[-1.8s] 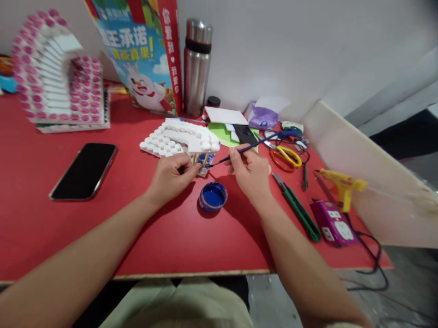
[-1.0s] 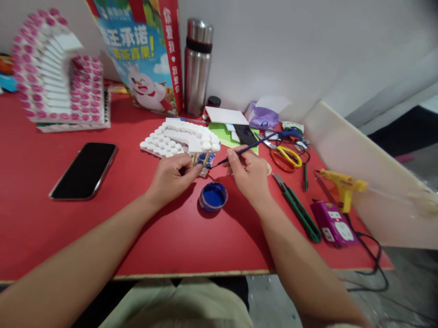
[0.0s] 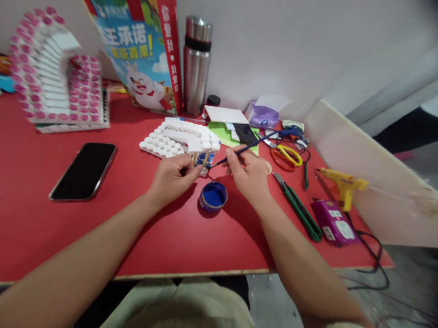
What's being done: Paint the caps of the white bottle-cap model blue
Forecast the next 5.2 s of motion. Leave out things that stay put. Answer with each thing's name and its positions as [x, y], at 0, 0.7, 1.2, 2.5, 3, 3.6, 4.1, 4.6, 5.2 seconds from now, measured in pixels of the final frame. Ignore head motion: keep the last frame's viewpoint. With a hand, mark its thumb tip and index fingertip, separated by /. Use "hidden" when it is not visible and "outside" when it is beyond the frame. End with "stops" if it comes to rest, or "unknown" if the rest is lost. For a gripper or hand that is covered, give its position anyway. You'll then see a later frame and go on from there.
left hand: [200, 166]/[187, 179] [198, 164]/[185, 178] [197, 163]/[184, 177] [190, 159]/[182, 170] [191, 160]/[182, 170] [191, 160]/[182, 170] [192, 161]/[182, 171] [194, 161]/[183, 171] [196, 162]/[184, 173]
right hand: [226, 149]/[225, 159] [228, 149]/[226, 158] [230, 148]/[228, 158] [234, 146]/[231, 155] [233, 147]/[231, 157] stops

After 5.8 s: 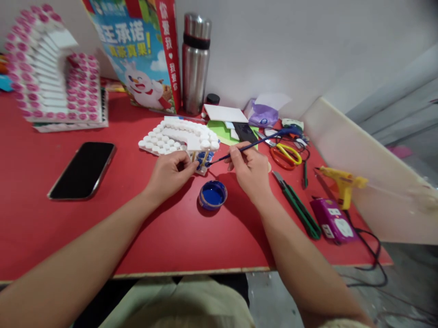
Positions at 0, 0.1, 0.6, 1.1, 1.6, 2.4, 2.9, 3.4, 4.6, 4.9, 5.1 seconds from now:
right hand: [230, 145]/[228, 156] [229, 146]/[227, 156] [226, 147]/[225, 156] [227, 146]/[226, 156] [228, 147]/[227, 158] [223, 149]/[222, 158] [229, 145]/[228, 157] [232, 142]/[233, 152] [228, 151]/[228, 158] [227, 149]/[228, 157] [240, 141]/[239, 151]

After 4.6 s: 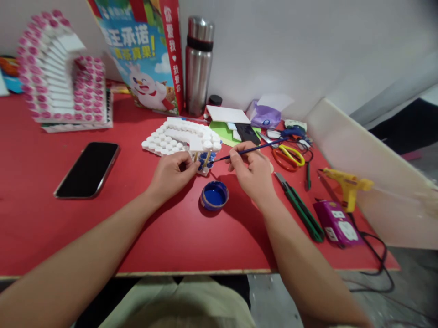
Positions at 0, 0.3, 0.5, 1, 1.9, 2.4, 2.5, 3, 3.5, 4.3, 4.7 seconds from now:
blue paintbrush: [251, 149] [250, 150] [260, 145] [245, 158] [249, 151] [249, 151] [250, 151] [254, 148] [246, 150] [243, 151] [248, 153]
right hand: [230, 152]/[230, 159] [229, 150]/[230, 158] [242, 142]/[241, 152] [226, 166]/[228, 177] [230, 155]/[233, 166] [227, 155]/[230, 166] [227, 154]/[231, 167] [240, 141]/[240, 153] [226, 147]/[229, 155] [228, 146]/[228, 156] [232, 145]/[229, 159]

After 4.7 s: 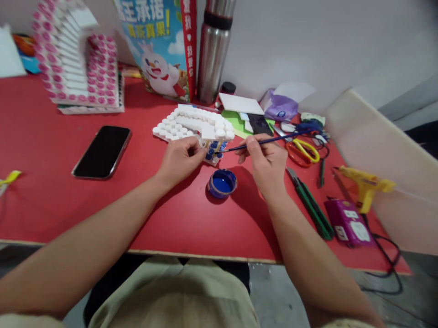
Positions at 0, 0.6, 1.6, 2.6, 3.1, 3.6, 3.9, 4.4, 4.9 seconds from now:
right hand: [248, 133]/[243, 148] [243, 137]/[239, 150] [244, 138]/[240, 152] [246, 135]/[242, 149] [243, 137]/[239, 149] [246, 136]/[242, 150] [246, 138]/[243, 153] [240, 139]/[236, 152] [240, 139]/[236, 151]

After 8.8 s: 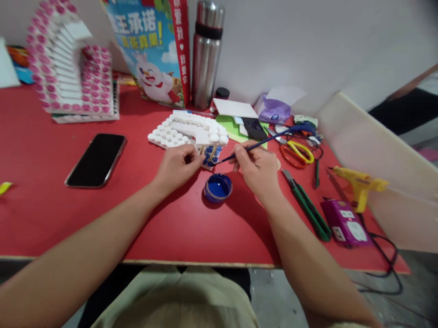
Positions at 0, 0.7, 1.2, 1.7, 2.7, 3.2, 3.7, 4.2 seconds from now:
blue paintbrush: [255, 145] [254, 145] [254, 146] [254, 147] [250, 147] [267, 142] [259, 144] [256, 144]
right hand: [234, 144]/[231, 157] [236, 142]/[234, 154] [234, 143]/[232, 157] [234, 144]/[230, 155] [230, 146]/[228, 159] [248, 135]/[243, 150] [240, 142]/[236, 155] [240, 141]/[236, 154]

